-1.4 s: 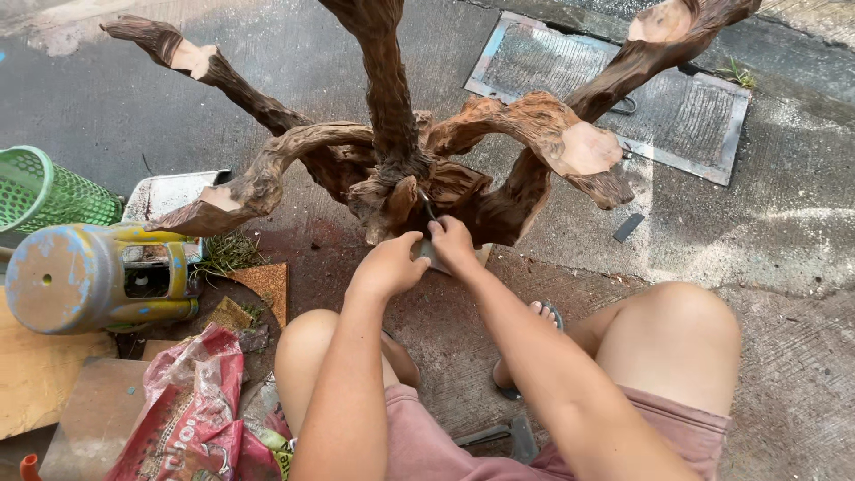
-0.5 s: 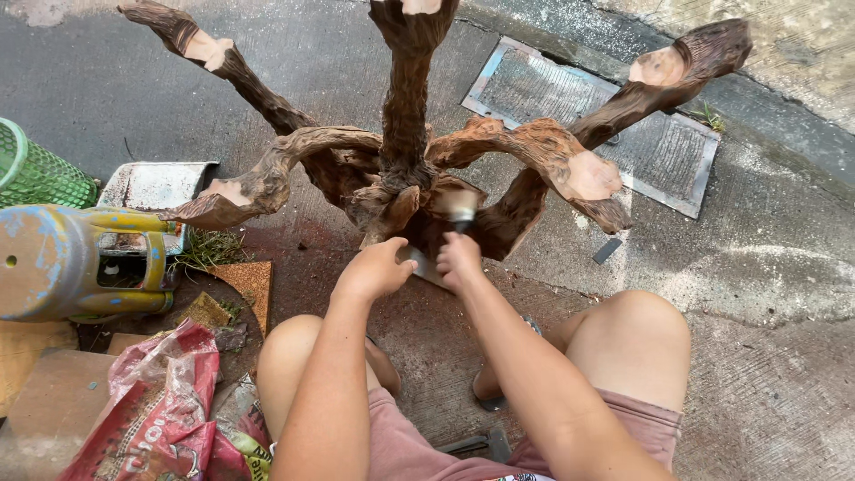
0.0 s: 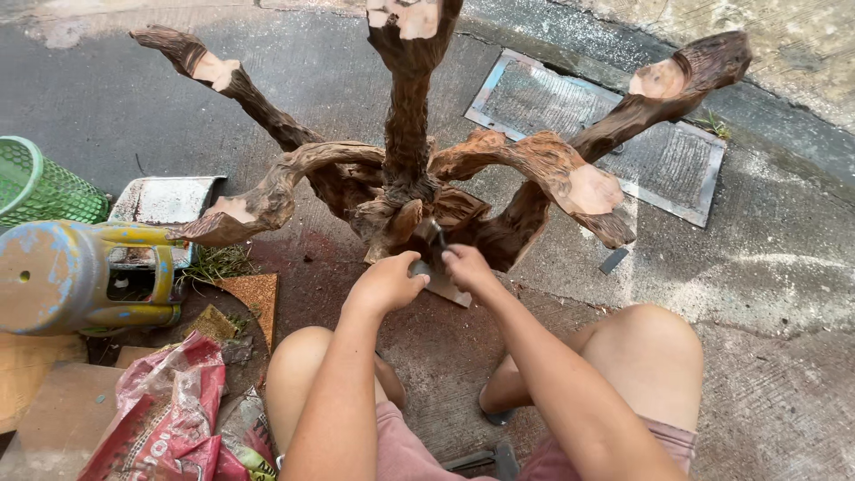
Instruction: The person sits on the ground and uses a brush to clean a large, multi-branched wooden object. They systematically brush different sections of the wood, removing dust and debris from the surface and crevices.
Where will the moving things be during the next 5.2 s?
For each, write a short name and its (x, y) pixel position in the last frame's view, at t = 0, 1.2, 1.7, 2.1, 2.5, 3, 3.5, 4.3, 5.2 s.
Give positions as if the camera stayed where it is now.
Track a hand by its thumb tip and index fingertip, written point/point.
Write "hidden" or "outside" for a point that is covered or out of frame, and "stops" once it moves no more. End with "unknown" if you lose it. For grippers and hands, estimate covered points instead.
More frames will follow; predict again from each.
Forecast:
large multi-branched driftwood: (406, 190) (412, 192) (414, 189) (413, 191) (412, 193) (413, 193) (419, 201) (406, 191) (398, 199)
black-handled paintbrush: (437, 238) (470, 225) (448, 246) (449, 263) (440, 261) (491, 231) (442, 243) (466, 242) (584, 180)
left hand: (424, 278)/(418, 257) (423, 258)/(412, 239) (436, 253)/(425, 235) (429, 256)/(418, 238) (425, 259)/(415, 242) (420, 260)/(410, 240) (400, 282)/(387, 264) (275, 203)/(246, 226) (279, 277)/(238, 300)
right hand: (447, 253)/(444, 249) (479, 253)/(472, 239) (457, 270)/(453, 257) (463, 271)/(455, 257) (454, 274)/(444, 266) (485, 259)/(494, 240) (445, 251)/(450, 240) (483, 283)/(477, 276) (599, 199)/(589, 192)

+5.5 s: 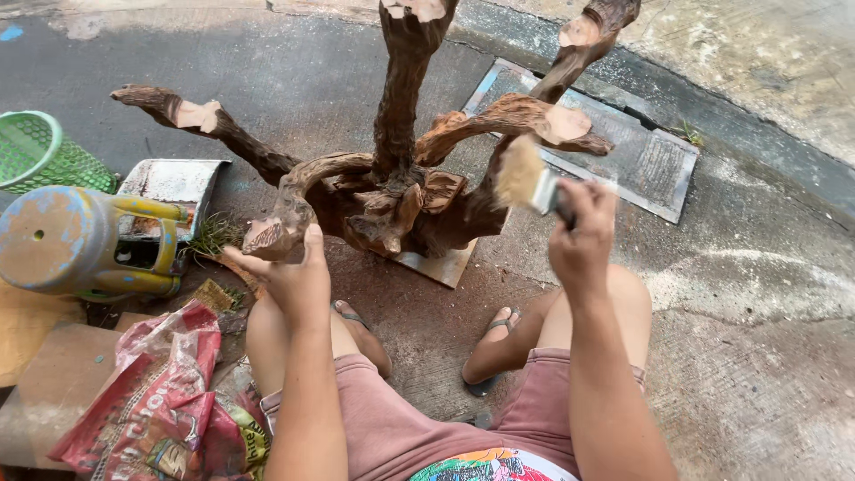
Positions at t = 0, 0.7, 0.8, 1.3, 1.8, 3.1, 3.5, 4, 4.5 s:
black-handled paintbrush: (544, 191) (504, 190) (493, 206) (505, 164) (477, 211) (535, 213) (514, 220) (517, 176) (490, 176)
left hand: (320, 232)/(231, 247) (442, 206)/(431, 189) (443, 204)/(429, 193) (438, 212)/(427, 202) (443, 217)/(432, 207) (453, 223)/(439, 212) (459, 223)/(445, 211) (468, 226)/(456, 214) (461, 220)/(449, 209)
right hand: (568, 209)/(557, 185) (495, 213)/(485, 219) (482, 226)/(479, 232) (494, 191)/(484, 191) (475, 222)/(470, 224) (525, 238)/(507, 248) (516, 236)/(504, 243) (515, 209)/(503, 209) (503, 201)/(488, 217)

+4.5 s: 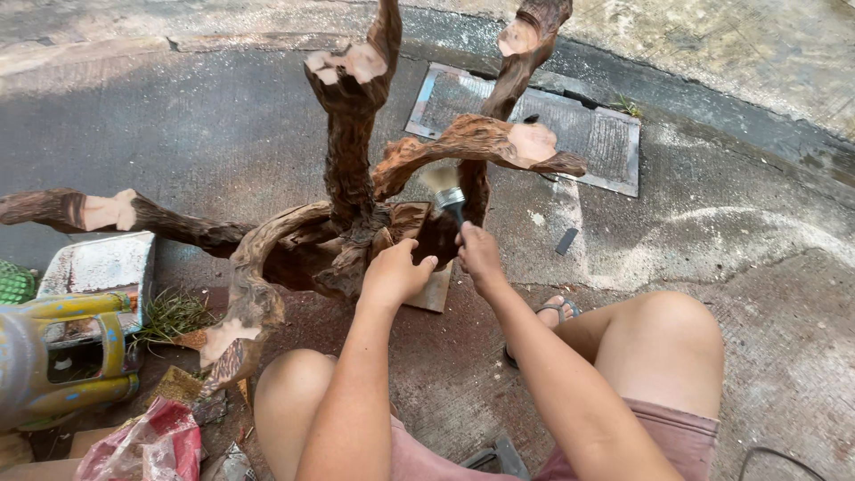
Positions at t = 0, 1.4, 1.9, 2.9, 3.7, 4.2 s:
black-handled paintbrush: (450, 199) (557, 213) (511, 184) (431, 184) (424, 198) (396, 178)
left hand: (432, 259)/(416, 245) (425, 264)/(408, 251) (420, 279)/(400, 264) (416, 289)/(399, 275) (401, 277)/(385, 265) (415, 274)/(398, 262)
right hand: (468, 222)/(457, 241) (556, 241)/(526, 258) (530, 213)/(501, 235) (425, 199)/(417, 225) (427, 211)/(441, 222) (425, 198)/(417, 205)

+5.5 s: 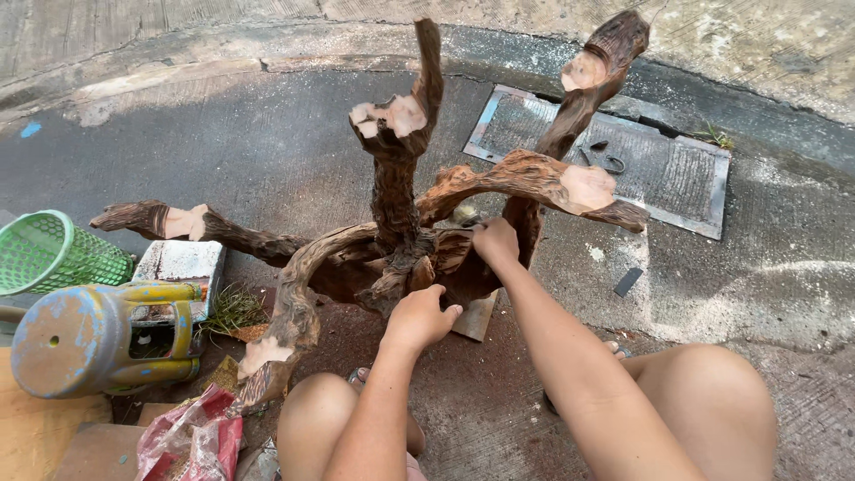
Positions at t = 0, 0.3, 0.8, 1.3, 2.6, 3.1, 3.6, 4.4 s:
black-handled paintbrush: (472, 219) (464, 233) (473, 219) (463, 220) (466, 222) (463, 220) (416, 215) (474, 249)
left hand: (455, 306)/(441, 290) (454, 304)/(439, 290) (469, 293)/(448, 269) (483, 288)/(453, 255) (468, 292)/(442, 260) (471, 292)/(448, 261) (471, 297)/(453, 277) (466, 301)/(448, 276)
right hand: (473, 230)/(475, 235) (479, 232)/(476, 237) (471, 234)/(474, 234) (476, 240)/(477, 233) (469, 234)/(471, 231) (469, 225)/(469, 226) (437, 234)/(439, 238) (474, 260)/(478, 251)

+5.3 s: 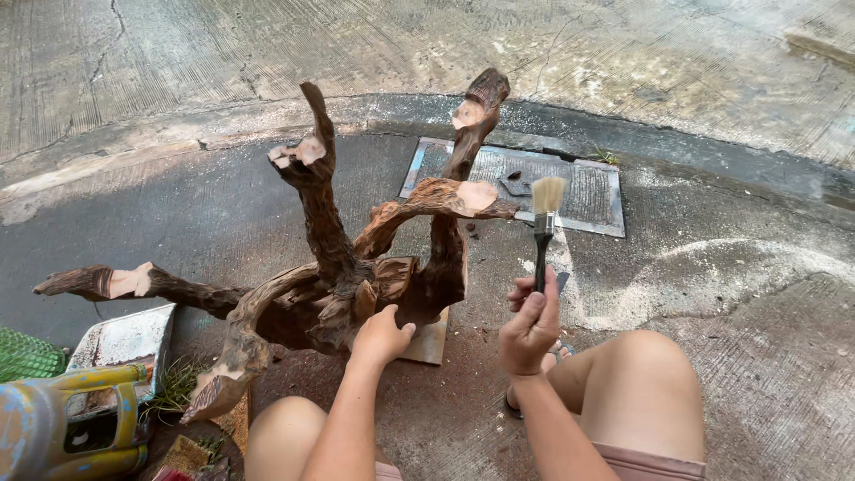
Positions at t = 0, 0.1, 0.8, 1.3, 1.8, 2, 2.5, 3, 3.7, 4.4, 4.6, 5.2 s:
large multi-branched driftwood: (347, 278) (345, 280) (347, 281) (345, 282) (346, 283) (347, 283) (344, 284) (346, 288) (348, 285) (365, 272) (368, 272) (395, 271)
black-handled paintbrush: (544, 226) (505, 245) (433, 236) (481, 263) (498, 246) (416, 250) (440, 232) (449, 244) (470, 231) (493, 210) (500, 204) (507, 210)
left hand: (410, 325)/(393, 308) (408, 329)/(391, 312) (415, 341)/(400, 326) (408, 335)/(392, 320) (425, 331)/(409, 315) (421, 335)/(405, 319) (411, 335)/(395, 317) (407, 333)/(389, 315) (429, 321)/(414, 302) (529, 209)/(503, 178) (526, 212)/(511, 217) (525, 268)/(518, 271)
right hand: (533, 298)/(542, 269) (489, 300)/(499, 270) (441, 262)/(429, 285) (478, 288)/(454, 307) (488, 270)/(464, 290) (424, 269)/(428, 291) (444, 263)/(428, 285) (451, 275)/(448, 289) (471, 257)/(458, 274) (508, 227)/(505, 234) (517, 228)/(512, 214) (511, 223)/(500, 221)

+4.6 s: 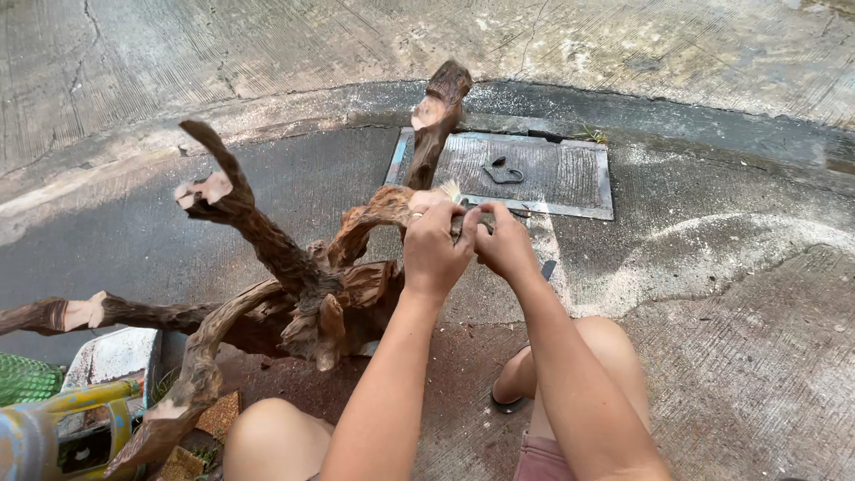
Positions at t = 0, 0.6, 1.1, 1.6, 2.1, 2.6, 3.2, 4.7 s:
large multi-branched driftwood: (318, 286) (335, 289) (330, 299) (331, 299) (325, 299) (320, 305) (313, 312) (301, 305)
black-handled paintbrush: (462, 202) (464, 212) (456, 204) (428, 212) (469, 166) (432, 191) (427, 212) (481, 283)
left hand: (480, 214)/(467, 219) (475, 277)/(469, 279) (476, 282)/(474, 290) (475, 284)/(474, 286) (472, 285)/(474, 287) (481, 294)/(480, 296) (482, 293)/(480, 298) (446, 292)/(440, 267)
right hand: (481, 227)/(477, 211) (469, 225)/(457, 224) (453, 210)/(465, 216) (429, 206)/(431, 219) (456, 166)/(470, 194) (418, 193)/(432, 209) (419, 211)/(422, 220) (453, 265)/(455, 275)

